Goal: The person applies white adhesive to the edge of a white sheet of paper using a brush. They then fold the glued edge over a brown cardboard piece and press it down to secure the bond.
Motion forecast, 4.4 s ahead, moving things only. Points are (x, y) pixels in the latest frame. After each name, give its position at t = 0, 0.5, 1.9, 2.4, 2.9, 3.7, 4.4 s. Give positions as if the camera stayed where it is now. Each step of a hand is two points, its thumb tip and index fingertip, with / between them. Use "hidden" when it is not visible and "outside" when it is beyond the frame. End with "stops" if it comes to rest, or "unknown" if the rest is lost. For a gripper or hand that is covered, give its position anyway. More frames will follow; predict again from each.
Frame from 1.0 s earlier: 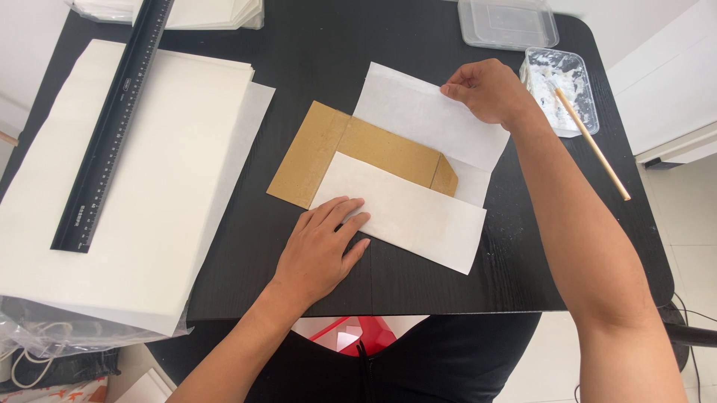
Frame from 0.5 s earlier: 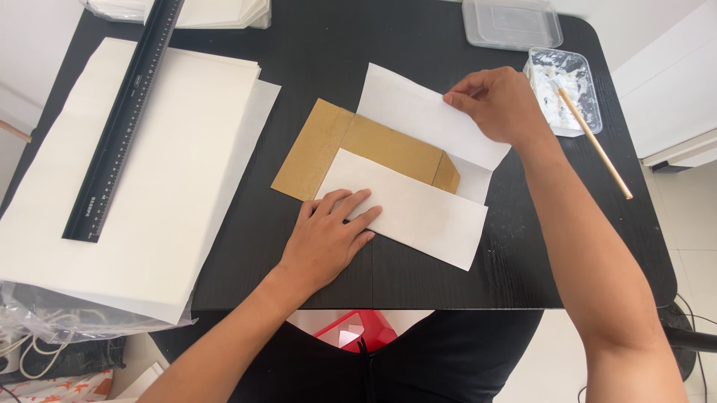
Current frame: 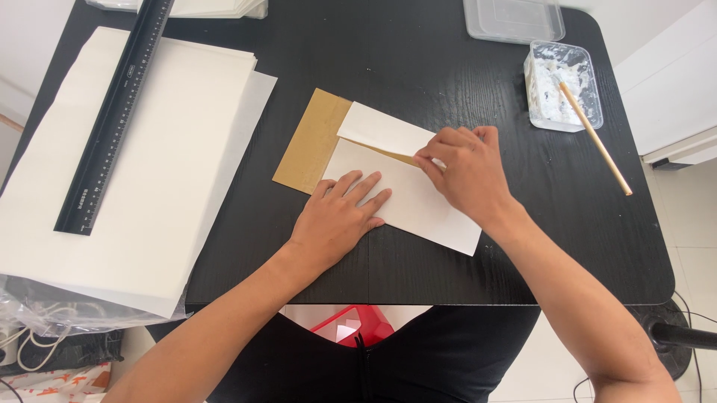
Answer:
left hand: (384, 219)/(386, 194) (384, 218)/(388, 191) (384, 218)/(383, 186) stops
right hand: (421, 159)/(422, 159) (416, 172)/(417, 170) (419, 171)/(420, 172) (428, 152)/(430, 153) (417, 174)/(420, 174) (419, 177)/(421, 179) (377, 168)/(364, 147)

